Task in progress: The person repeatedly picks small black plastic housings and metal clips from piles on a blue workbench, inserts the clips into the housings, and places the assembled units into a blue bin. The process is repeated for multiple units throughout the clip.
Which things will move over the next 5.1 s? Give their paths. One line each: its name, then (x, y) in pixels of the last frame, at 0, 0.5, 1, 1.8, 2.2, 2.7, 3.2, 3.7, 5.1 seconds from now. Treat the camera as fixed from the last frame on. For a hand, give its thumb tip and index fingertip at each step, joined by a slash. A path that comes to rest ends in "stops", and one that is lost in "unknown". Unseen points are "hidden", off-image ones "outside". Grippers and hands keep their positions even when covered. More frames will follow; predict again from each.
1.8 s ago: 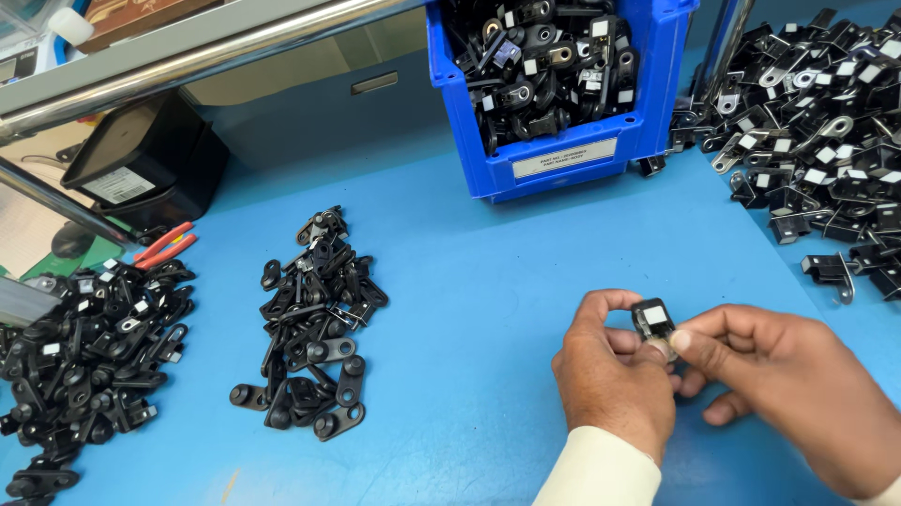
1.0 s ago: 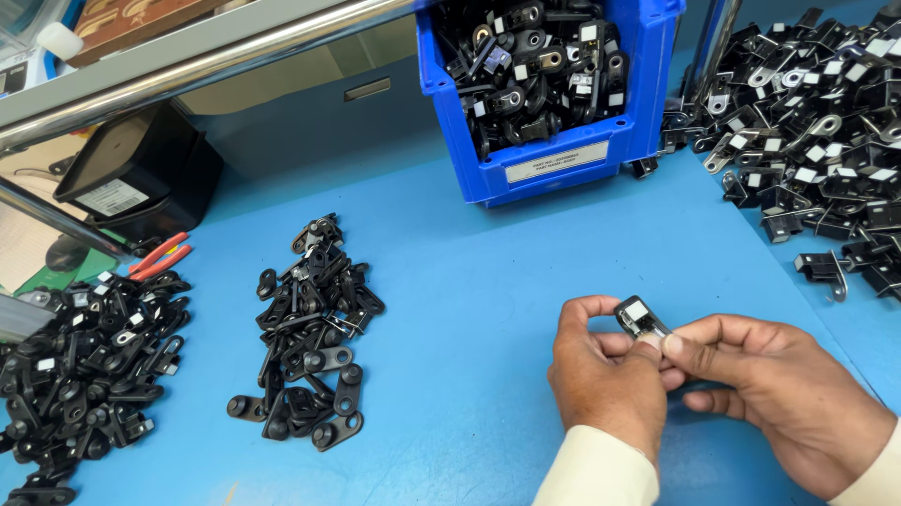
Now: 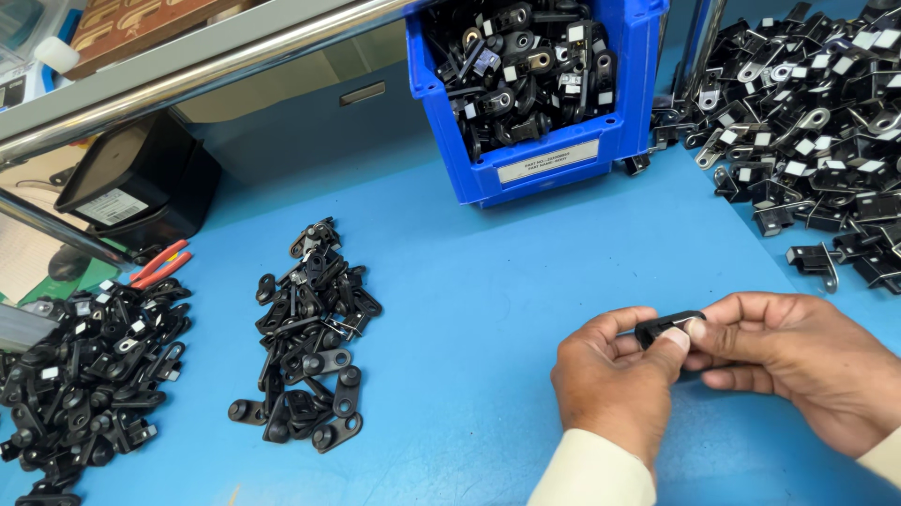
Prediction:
black housing with metal clip assembly: (669, 329) (659, 313) (641, 311) (643, 319) (627, 321) (639, 323) (637, 324) (627, 328) hidden
left hand: (677, 329)/(653, 313) (662, 311)/(646, 314) (645, 310)/(630, 314) (630, 325)/(624, 328) (614, 326)/(618, 333) (620, 326)/(623, 335) (639, 339)/(615, 328) (613, 352)/(605, 331) (319, 288)/(329, 266)
right hand: (701, 322)/(692, 333) (707, 310)/(685, 329) (697, 331)/(682, 340) (668, 301)/(666, 301) (656, 326)/(652, 305) (653, 332)/(657, 305) (665, 314)/(655, 306) (667, 318)/(654, 324) (645, 305)/(632, 292)

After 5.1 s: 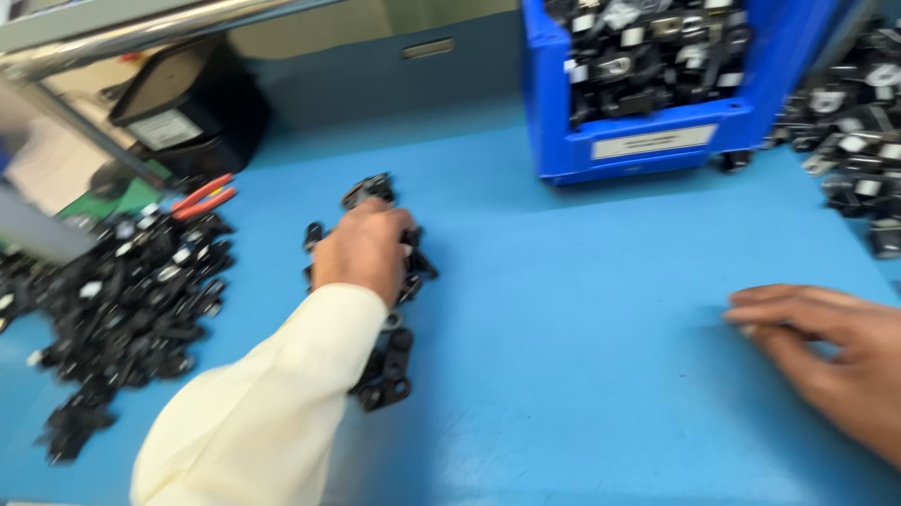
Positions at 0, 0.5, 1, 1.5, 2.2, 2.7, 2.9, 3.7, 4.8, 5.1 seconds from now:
black oval housing: hidden (644, 298) (651, 328) (660, 330) (740, 336) (734, 322) (730, 328) (737, 318) (733, 319) (743, 320)
metal clip with black and white switch: hidden hidden outside (837, 288) (756, 327) (753, 336) (743, 335) (753, 321) stops
left hand: (396, 247)/(409, 225) (660, 352)/(652, 323) (638, 318)/(613, 293) (644, 320)/(634, 310) (722, 320)/(716, 336) (725, 318)/(719, 328) (740, 339)/(724, 333) (765, 341)/(726, 305) (773, 337)/(747, 302) (751, 337)/(742, 297)
right hand: (762, 320)/(746, 304) (892, 282)/outside (879, 286)/(863, 259) (827, 302)/(828, 263) (768, 346)/(760, 312) (759, 353)/(753, 314) (751, 352)/(746, 321) (778, 314)/(756, 313) (761, 313)/(755, 337) (783, 331)/(763, 326)

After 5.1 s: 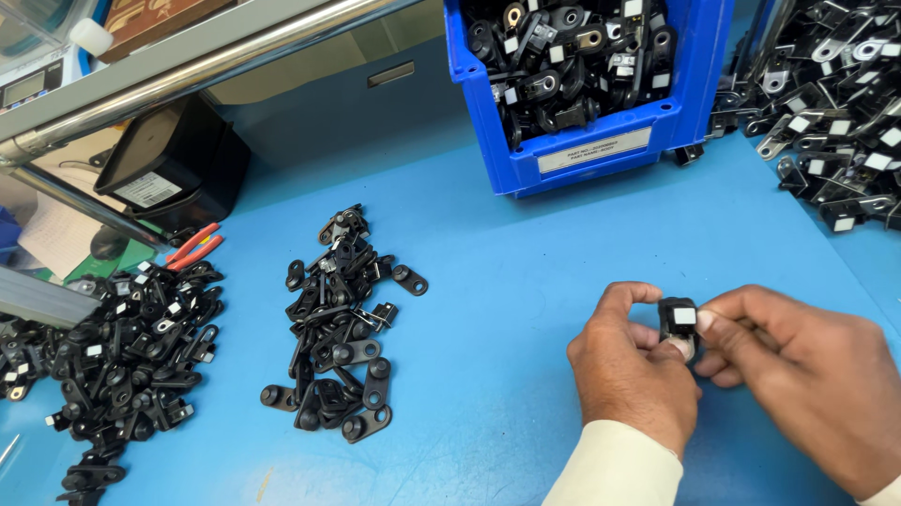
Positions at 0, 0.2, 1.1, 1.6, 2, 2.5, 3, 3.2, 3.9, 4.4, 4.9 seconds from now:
black oval housing: (673, 323) (668, 320) (654, 314) (692, 312) (687, 313) (688, 312) (665, 310) (680, 315) (649, 324) (634, 329) hidden
metal clip with black and white switch: (681, 322) (673, 319) (653, 317) (698, 311) (696, 315) (694, 313) (666, 310) (683, 314) (655, 322) (634, 327) hidden
left hand: (671, 343)/(661, 304) (679, 340)/(661, 302) (673, 315)/(631, 306) (682, 315)/(666, 307) (690, 311)/(663, 307) (676, 312)/(660, 311) (652, 311)/(643, 316) (664, 331)/(631, 305) (639, 344)/(622, 327) (618, 352)/(603, 325) (571, 398)/(566, 363)
right hand: (716, 329)/(702, 323) (711, 339)/(699, 341) (709, 337)/(693, 323) (739, 297)/(717, 313) (726, 321)/(712, 326) (713, 315)/(702, 321) (720, 305)/(700, 312) (724, 301)/(704, 304) (693, 322)/(682, 305) (658, 297)/(656, 304) (510, 48)/(512, 39)

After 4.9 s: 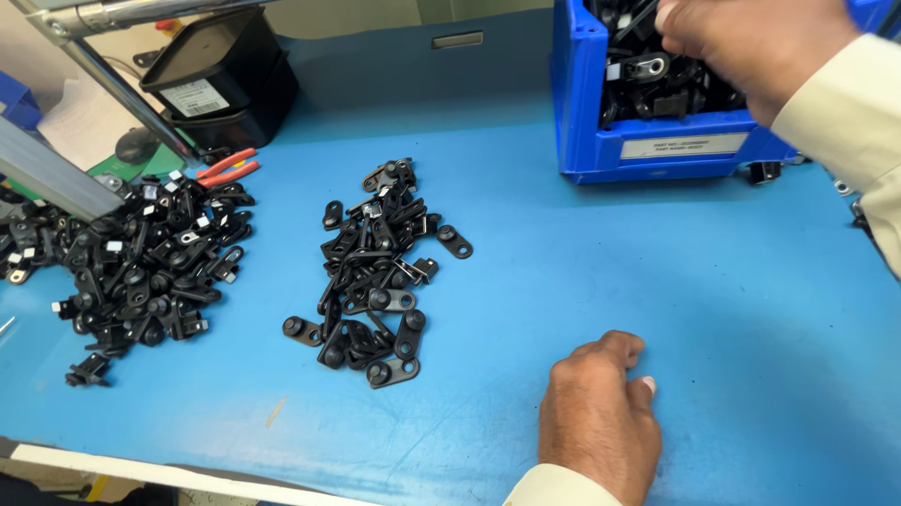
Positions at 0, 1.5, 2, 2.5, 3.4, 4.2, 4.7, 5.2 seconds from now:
black oval housing: (453, 240) (699, 356) (696, 360) (697, 363) (718, 364) (753, 366) (760, 361) (745, 353)
metal clip with black and white switch: hidden hidden (834, 317) (797, 316) (804, 347) (784, 366) (777, 363) (783, 357)
metal clip with black and white switch: hidden (886, 244) (886, 244) (848, 274) (833, 280) stops
left hand: (639, 386)/(635, 351) (694, 350)/(679, 341) (694, 359)/(689, 328) (691, 357)/(678, 328) (704, 350)/(702, 350) (770, 367)/(754, 371) (790, 396)/(770, 382) (795, 374)/(755, 340)
right hand: (658, 13)/(660, 6) (850, 230)/(869, 198) (854, 313)/(850, 272) (824, 317)/(806, 296) (799, 362)/(807, 329) (795, 390)/(790, 353) (785, 379)/(775, 360) (801, 356)/(782, 357)

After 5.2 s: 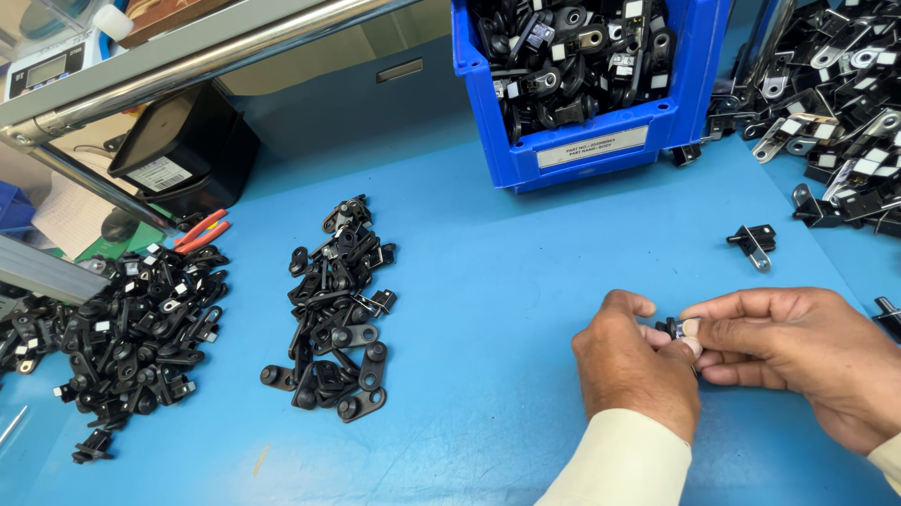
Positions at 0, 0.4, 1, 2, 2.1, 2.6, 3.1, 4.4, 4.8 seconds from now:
black oval housing: (669, 329) (674, 327) (681, 336) (685, 344) (684, 344) (692, 331) (691, 320) (710, 307) (705, 311)
metal clip with black and white switch: (686, 330) (684, 335) (687, 330) (693, 346) (692, 343) (699, 328) (694, 317) (726, 309) (717, 309)
left hand: (682, 347)/(651, 321) (682, 350)/(652, 327) (697, 350)/(666, 313) (700, 367)/(681, 327) (700, 363)/(677, 320) (708, 346)/(686, 310) (714, 337)/(683, 293) (726, 303)/(691, 298) (717, 303)/(684, 302)
right hand: (708, 326)/(698, 328) (707, 324)/(695, 323) (703, 321)/(709, 347) (722, 344)/(717, 352) (717, 346)/(706, 346) (725, 344)/(712, 352) (731, 346)/(721, 351) (755, 310)/(736, 306) (754, 316)/(744, 296)

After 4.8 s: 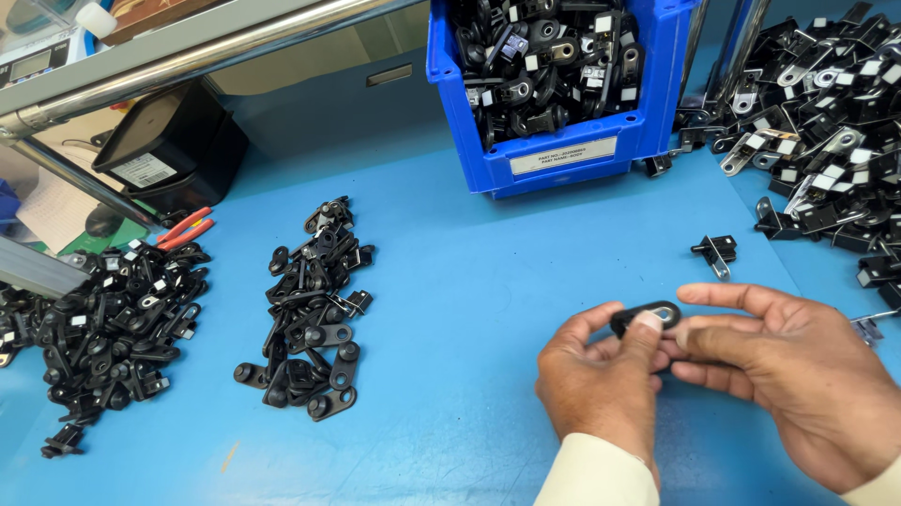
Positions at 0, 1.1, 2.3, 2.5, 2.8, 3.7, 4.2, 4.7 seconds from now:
black oval housing: (645, 318) (592, 285) (547, 214) hidden hidden hidden hidden hidden
metal clip with black and white switch: (656, 316) (592, 282) (550, 216) hidden hidden hidden hidden hidden
metal clip with black and white switch: (871, 330) hidden hidden hidden hidden hidden (435, 336) (493, 345)
black oval housing: hidden hidden hidden hidden hidden (354, 258) (326, 275) (355, 266)
left hand: (649, 310)/(624, 309) (584, 363)/(555, 320) (533, 386)/(536, 369) (528, 389)/(534, 371) (526, 386)/(530, 369) (368, 274)/(373, 264) (417, 320)/(412, 287) (350, 280)/(343, 246)
right hand: (690, 324)/(687, 304) (620, 257)/(611, 254) (550, 236)/(542, 197) (541, 120)/(535, 77) unknown

